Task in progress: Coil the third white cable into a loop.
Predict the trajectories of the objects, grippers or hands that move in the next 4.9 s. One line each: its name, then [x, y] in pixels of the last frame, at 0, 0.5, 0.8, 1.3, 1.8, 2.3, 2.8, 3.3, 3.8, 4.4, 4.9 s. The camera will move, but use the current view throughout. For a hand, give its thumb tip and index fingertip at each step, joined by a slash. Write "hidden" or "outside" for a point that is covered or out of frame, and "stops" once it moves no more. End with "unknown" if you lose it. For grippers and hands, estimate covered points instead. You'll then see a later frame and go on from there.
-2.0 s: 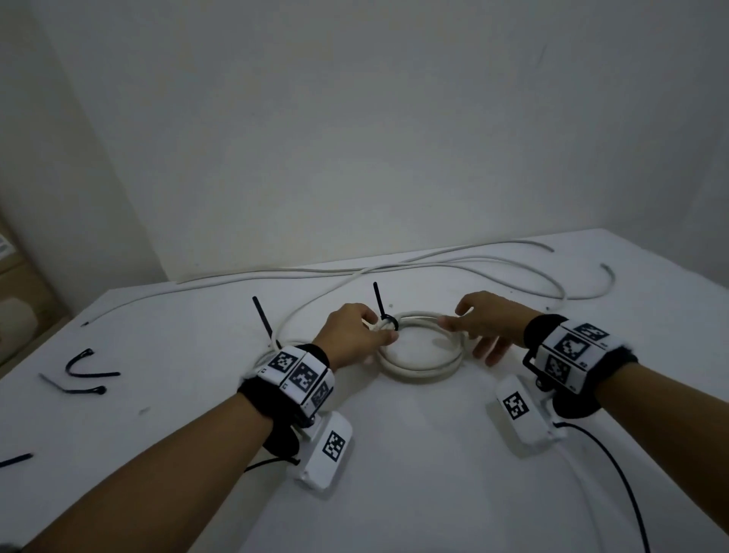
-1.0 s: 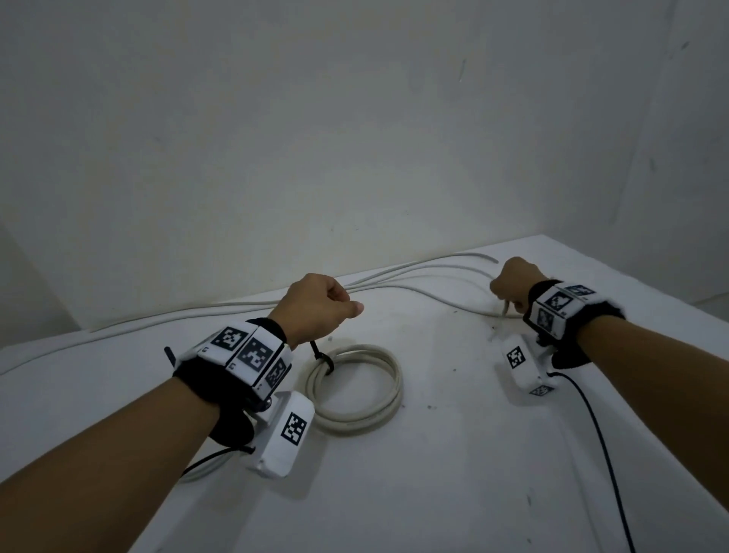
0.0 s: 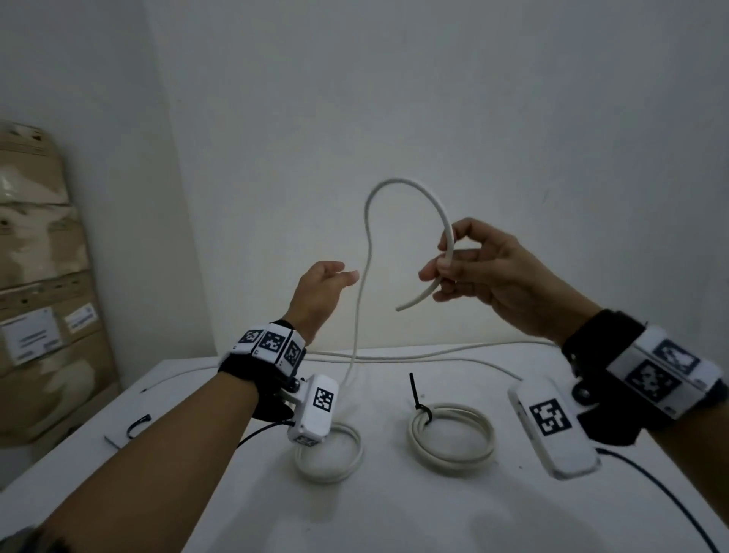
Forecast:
white cable: [369, 228] [434, 255] [399, 266] [359, 290] [349, 368] [361, 387] [379, 367] [374, 368] [376, 372] stops
left hand: [355, 270]/[350, 271] [376, 233]/[383, 268] [327, 221]/[328, 255] [299, 269]/[320, 279] [364, 345]/[337, 326] [351, 320]/[330, 344] [322, 308]/[329, 330] [321, 314]/[327, 331] [326, 313]/[333, 332] [327, 312]/[332, 331] [330, 309]/[336, 328]
right hand: [441, 266]/[444, 249] [400, 300]/[415, 293] [404, 285]/[404, 272] [396, 251]/[385, 261] [361, 325]/[360, 327] [367, 343]/[382, 320] [356, 367]/[370, 366] [388, 374]/[399, 368] [391, 368]/[397, 362] [392, 368]/[396, 366] [390, 368]/[397, 359]

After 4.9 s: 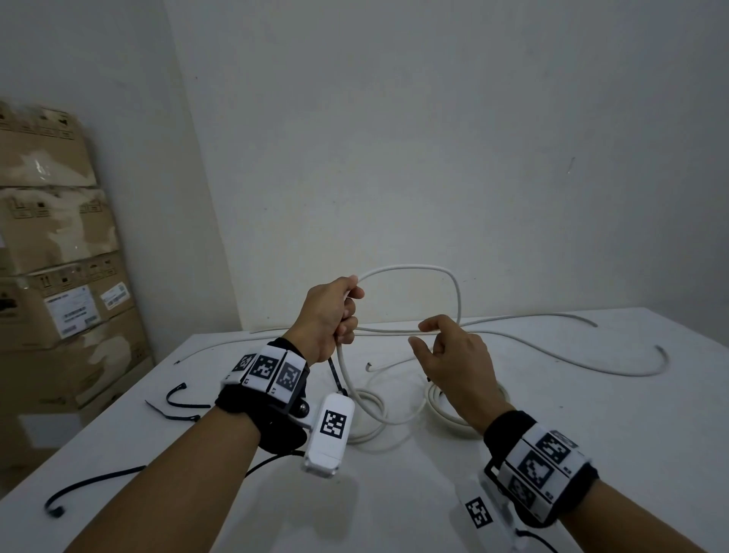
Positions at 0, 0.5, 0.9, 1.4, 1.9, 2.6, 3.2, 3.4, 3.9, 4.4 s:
white cable: [401, 340] [394, 318] [385, 321] [388, 349] [385, 338] [390, 333] [391, 328] [389, 326] [365, 331] [350, 314]
left hand: [353, 279]/[359, 297] [341, 265]/[346, 283] [332, 275]/[342, 290] [364, 311]/[367, 329] [353, 310]/[361, 324] [344, 314]/[352, 328] [342, 309]/[364, 320] [345, 307]/[365, 321] [336, 310]/[343, 329] [316, 289]/[327, 304]
right hand: [412, 334]/[419, 327] [402, 354]/[420, 377] [401, 368]/[417, 351] [383, 327]/[388, 321] [386, 319]/[386, 336] [390, 317]/[395, 333] [394, 312]/[406, 333] [395, 312]/[405, 333] [376, 316]/[401, 276] [359, 279]/[364, 300]

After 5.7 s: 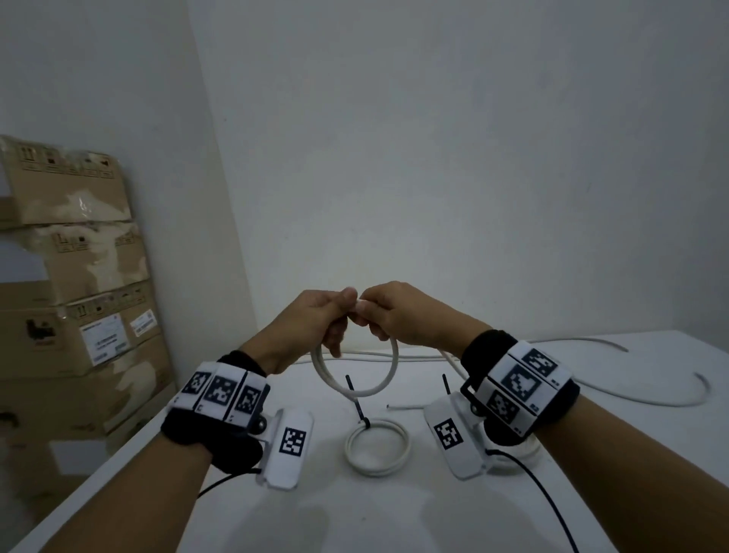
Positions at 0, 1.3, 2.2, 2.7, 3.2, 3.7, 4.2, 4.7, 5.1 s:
white cable: [357, 353] [345, 339] [361, 377] [357, 351] [340, 368] [341, 369] [345, 384] [347, 395] [348, 395]
left hand: [354, 286]/[362, 321] [302, 294]/[310, 323] [366, 314]/[368, 344] [330, 291]/[341, 315] [333, 310]/[343, 334] [324, 315]/[334, 335] [330, 331]/[343, 350] [339, 345]/[340, 372] [331, 344]/[334, 371]
right hand: [353, 300]/[364, 325] [362, 306]/[360, 328] [360, 333]/[375, 340] [396, 363]/[402, 373] [359, 315]/[355, 322] [359, 344]/[346, 322] [364, 345]/[351, 341] [355, 356]/[347, 335] [348, 349]/[351, 347]

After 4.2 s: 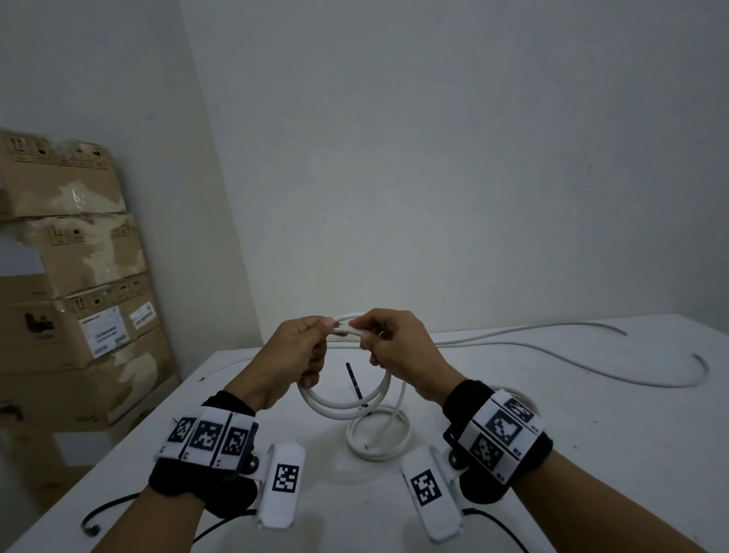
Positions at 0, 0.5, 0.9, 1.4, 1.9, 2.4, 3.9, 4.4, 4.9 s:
white cable: [345, 371] [347, 381] [348, 382] [347, 353] [350, 360] [352, 338] [344, 340] [340, 338] [337, 348]
left hand: [329, 319]/[343, 337] [338, 332]/[340, 359] [330, 331]/[334, 358] [320, 296]/[320, 329] [343, 300]/[340, 337] [316, 315]/[335, 339] [300, 317]/[314, 339] [297, 308]/[315, 328] [297, 312]/[310, 336]
right hand: [364, 332]/[350, 328] [354, 342]/[346, 322] [347, 336]/[350, 334] [350, 307]/[352, 321] [347, 308]/[357, 331] [375, 294]/[373, 320] [387, 311]/[399, 337] [385, 320]/[385, 337] [378, 341]/[374, 359]

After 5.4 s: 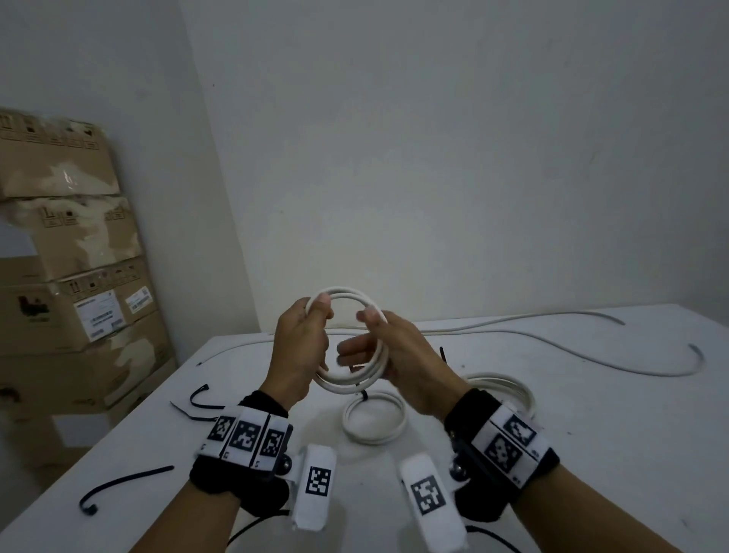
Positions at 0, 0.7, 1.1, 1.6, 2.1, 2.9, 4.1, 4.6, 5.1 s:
white cable: [346, 341] [357, 343] [367, 333] [373, 328] [359, 342] [355, 378] [361, 370] [361, 404] [341, 357]
left hand: [321, 293]/[328, 316] [337, 306]/[333, 307] [310, 292]/[319, 305] [320, 336]/[357, 333] [314, 316]/[343, 330] [328, 327]/[353, 333] [323, 326]/[341, 358] [341, 346]/[343, 379] [297, 323]/[310, 346]
right hand: [368, 309]/[354, 321] [377, 336]/[384, 348] [391, 322]/[408, 338] [397, 325]/[412, 347] [381, 321]/[386, 318] [377, 317]/[371, 334] [370, 331]/[382, 348] [369, 327]/[380, 354] [380, 348]/[365, 348]

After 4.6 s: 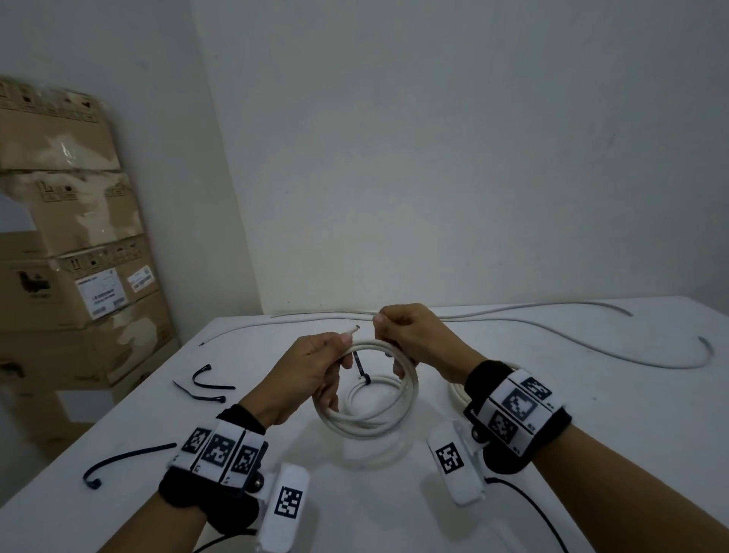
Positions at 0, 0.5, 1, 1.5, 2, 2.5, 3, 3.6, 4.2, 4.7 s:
white cable: [366, 388] [346, 340] [343, 354] [355, 368] [360, 372] [357, 379] [364, 383] [358, 396] [354, 402] [344, 415]
left hand: [347, 329]/[347, 362] [301, 305]/[314, 328] [302, 314]/[325, 334] [317, 324]/[336, 344] [306, 328]/[326, 358] [323, 330]/[337, 366] [325, 334]/[341, 367] [334, 336]/[349, 365] [343, 334]/[346, 372] [353, 335]/[353, 372]
right hand: [375, 311]/[386, 338] [386, 332]/[371, 332] [382, 345]/[379, 351] [397, 312]/[387, 335] [391, 323]/[395, 343] [387, 323]/[391, 347] [380, 315]/[383, 344] [371, 333]/[355, 336] [359, 338]/[350, 349] [341, 359]/[345, 359]

